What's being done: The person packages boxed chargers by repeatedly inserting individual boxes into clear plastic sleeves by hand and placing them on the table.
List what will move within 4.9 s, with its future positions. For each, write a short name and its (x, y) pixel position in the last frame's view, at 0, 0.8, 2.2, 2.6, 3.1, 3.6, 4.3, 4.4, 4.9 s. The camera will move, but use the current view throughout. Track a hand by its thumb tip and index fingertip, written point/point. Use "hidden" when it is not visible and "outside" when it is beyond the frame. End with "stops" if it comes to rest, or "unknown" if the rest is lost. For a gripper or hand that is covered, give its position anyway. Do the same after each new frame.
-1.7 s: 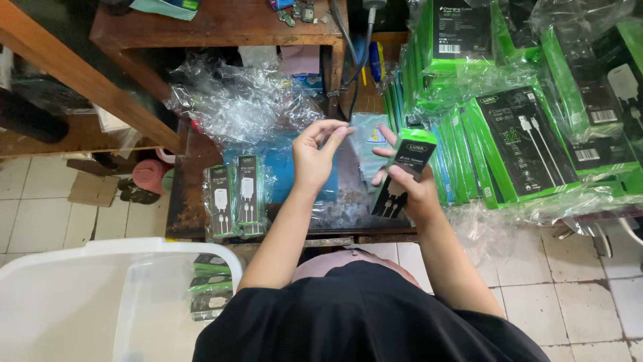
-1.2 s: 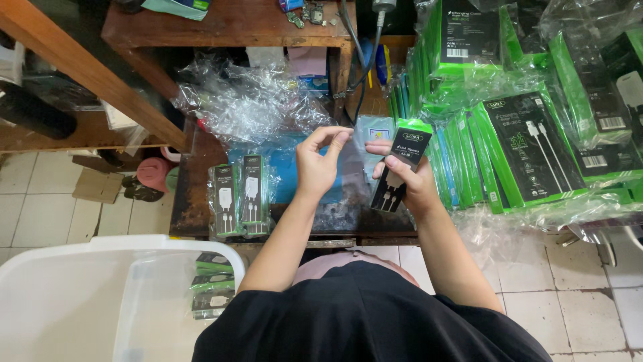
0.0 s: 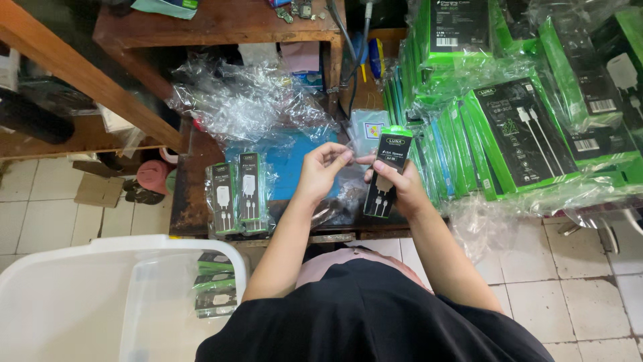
green and black charger box: (387, 173) (475, 163) (449, 157) (437, 152) (422, 141) (365, 178) (362, 176) (354, 196) (357, 187)
clear plastic sleeve: (347, 186) (351, 191) (355, 193) (354, 197) (348, 212) (347, 213) (350, 198) (352, 200) (356, 189)
left hand: (350, 155)/(351, 153) (352, 151)/(362, 154) (367, 168)/(368, 161) (364, 170)/(366, 156) (372, 179)/(374, 165) (371, 169)/(368, 156) (369, 184)/(367, 173) (369, 180)/(369, 166) (363, 197)/(362, 175)
right hand: (377, 165)/(370, 156) (481, 158)/(493, 135) (454, 156)/(455, 131) (441, 149)/(439, 129) (417, 132)/(476, 101) (368, 165)/(383, 130) (381, 148)/(387, 130) (370, 162)/(373, 149) (369, 156)/(371, 146)

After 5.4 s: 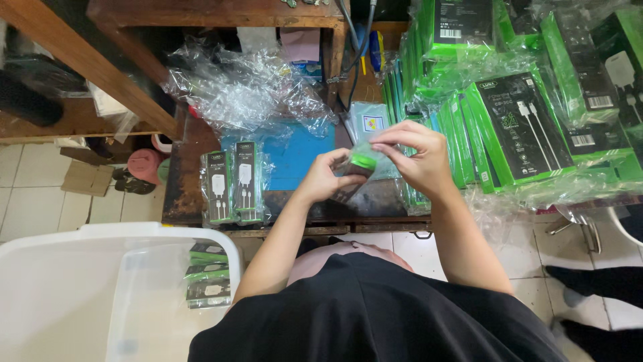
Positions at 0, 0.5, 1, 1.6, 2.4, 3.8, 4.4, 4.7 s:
green and black charger box: (356, 173) (356, 181) (358, 181) (351, 182) (352, 188) (263, 187) (251, 188) (247, 179)
clear plastic sleeve: (360, 170) (358, 174) (360, 176) (351, 178) (351, 179) (264, 185) (253, 185) (249, 177)
left hand: (363, 182)/(363, 161) (365, 187)/(363, 166) (354, 167)/(363, 162) (342, 143)/(364, 154) (343, 185)/(341, 166) (248, 181)/(243, 187) (237, 186)/(228, 188) (242, 179)/(227, 167)
right hand: (377, 147)/(375, 140) (372, 156)/(373, 147) (370, 168)/(370, 159) (359, 199)/(357, 185) (360, 190)/(357, 168) (265, 187)/(276, 199) (251, 186)/(263, 196) (269, 183)/(278, 196)

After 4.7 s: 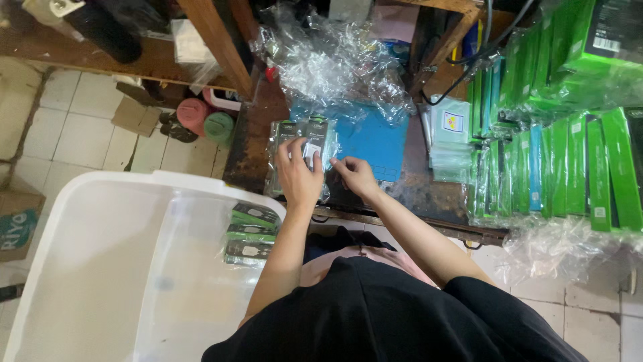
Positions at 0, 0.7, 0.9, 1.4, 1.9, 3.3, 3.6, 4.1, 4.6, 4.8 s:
green and black charger box: outside outside outside outside outside (442, 141) (431, 164) (442, 196) (416, 177) (407, 151)
crinkled clear plastic wrapper: outside outside outside outside outside (429, 142) (409, 173) (350, 149) (334, 96) (325, 65)
left hand: (317, 155)/(304, 140) (512, 167)/(515, 155) outside outside outside (431, 193)/(424, 171) (417, 210)/(412, 188) (360, 154)/(356, 151) (343, 111)/(345, 109) (330, 73)/(330, 74)
right hand: (333, 160)/(338, 175) (499, 183)/(498, 180) (606, 218)/(614, 202) outside outside (493, 172)/(509, 152) (461, 151)/(465, 133) (451, 163)/(436, 142) (419, 145)/(406, 148) (415, 113)/(402, 118)

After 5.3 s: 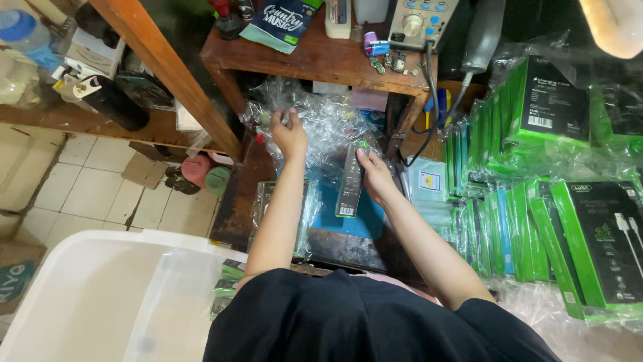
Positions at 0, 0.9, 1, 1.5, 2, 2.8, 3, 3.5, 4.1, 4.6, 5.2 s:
green and black charger box: (352, 180) (369, 191) (380, 201) (408, 242) (405, 244) (412, 255) stops
crinkled clear plastic wrapper: (299, 119) (309, 130) stops
clear plastic sleeve: hidden hidden hidden hidden (435, 221) (452, 230) (457, 242) (505, 297) (471, 250) (409, 245) (414, 230)
left hand: (293, 108)/(282, 105) (343, 152)/(342, 143) (361, 166)/(359, 160) (409, 232)/(400, 217) (407, 234)/(390, 220) (434, 216)/(436, 217) (439, 211)/(444, 212) (449, 200)/(450, 200) (457, 251)/(469, 241) (387, 241)/(382, 227) (408, 210)/(413, 201)
right hand: (360, 150)/(351, 152) (381, 163)/(370, 162) (389, 174)/(379, 173) (417, 222)/(426, 214) (434, 240)/(433, 230) (444, 248)/(445, 243) (457, 260)/(462, 257) (505, 357)/(518, 361) (488, 229)/(495, 216) (448, 239)/(471, 205) (424, 229)/(430, 230)

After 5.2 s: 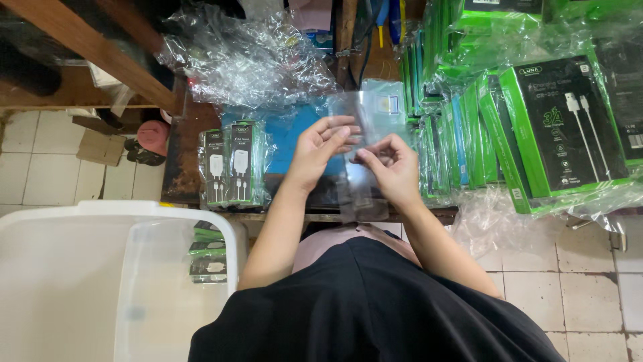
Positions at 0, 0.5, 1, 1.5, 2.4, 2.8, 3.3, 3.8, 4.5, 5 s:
green and black charger box: (360, 183) (361, 189) (393, 140) (399, 163) (433, 139) (418, 127) (447, 113) (427, 111) (419, 113) (408, 114)
clear plastic sleeve: (357, 156) (346, 160) (346, 168) (354, 167) (360, 164) (354, 163) (355, 166) (355, 168) (350, 172) (345, 169)
left hand: (343, 133)/(349, 123) (339, 135)/(342, 131) (340, 139)/(341, 136) (347, 134)/(344, 132) (356, 141)/(341, 126) (345, 128)/(339, 132) (353, 143)/(348, 131) (362, 152)/(353, 138) (362, 162)/(359, 145) (354, 149)/(350, 136)
right hand: (366, 153)/(373, 152) (345, 181)/(368, 163) (383, 146)/(401, 129) (396, 165)/(376, 143) (450, 147)/(423, 115) (442, 115)/(426, 111) (461, 126)/(473, 97) (437, 121)/(463, 97) (439, 114)/(443, 94) (420, 115)/(436, 93)

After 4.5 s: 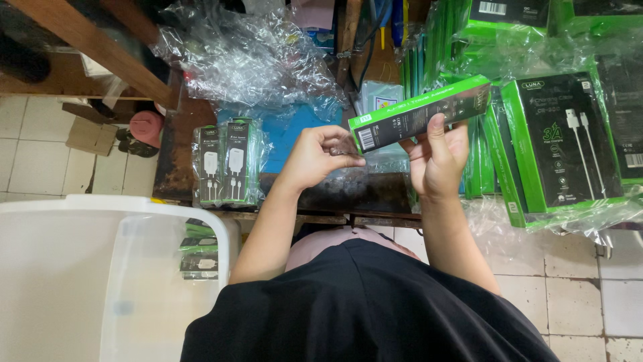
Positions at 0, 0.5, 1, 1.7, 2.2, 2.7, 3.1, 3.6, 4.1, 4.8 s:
green and black charger box: (420, 116) (409, 116) (402, 119) (366, 135) (347, 168) (359, 146) (363, 146) (358, 145) (345, 167) (335, 164)
clear plastic sleeve: (348, 173) (342, 170) (338, 176) (333, 174) (333, 185) (343, 162) (350, 155) (352, 149) (354, 164) (341, 156)
left hand: (360, 164)/(358, 146) (352, 150)/(348, 136) (354, 158)/(350, 142) (353, 169)/(347, 138) (360, 162)/(355, 144) (355, 166)/(347, 147) (351, 170)/(344, 155) (353, 161)/(349, 116) (337, 172)/(350, 145) (338, 157)/(343, 141)
right hand: (440, 117)/(445, 97) (421, 118)/(438, 95) (410, 119)/(449, 83) (371, 146)/(406, 94) (362, 155)/(373, 127) (381, 135)/(395, 117) (389, 133)/(403, 117) (382, 134)/(390, 124) (380, 139)/(396, 143) (351, 154)/(347, 129)

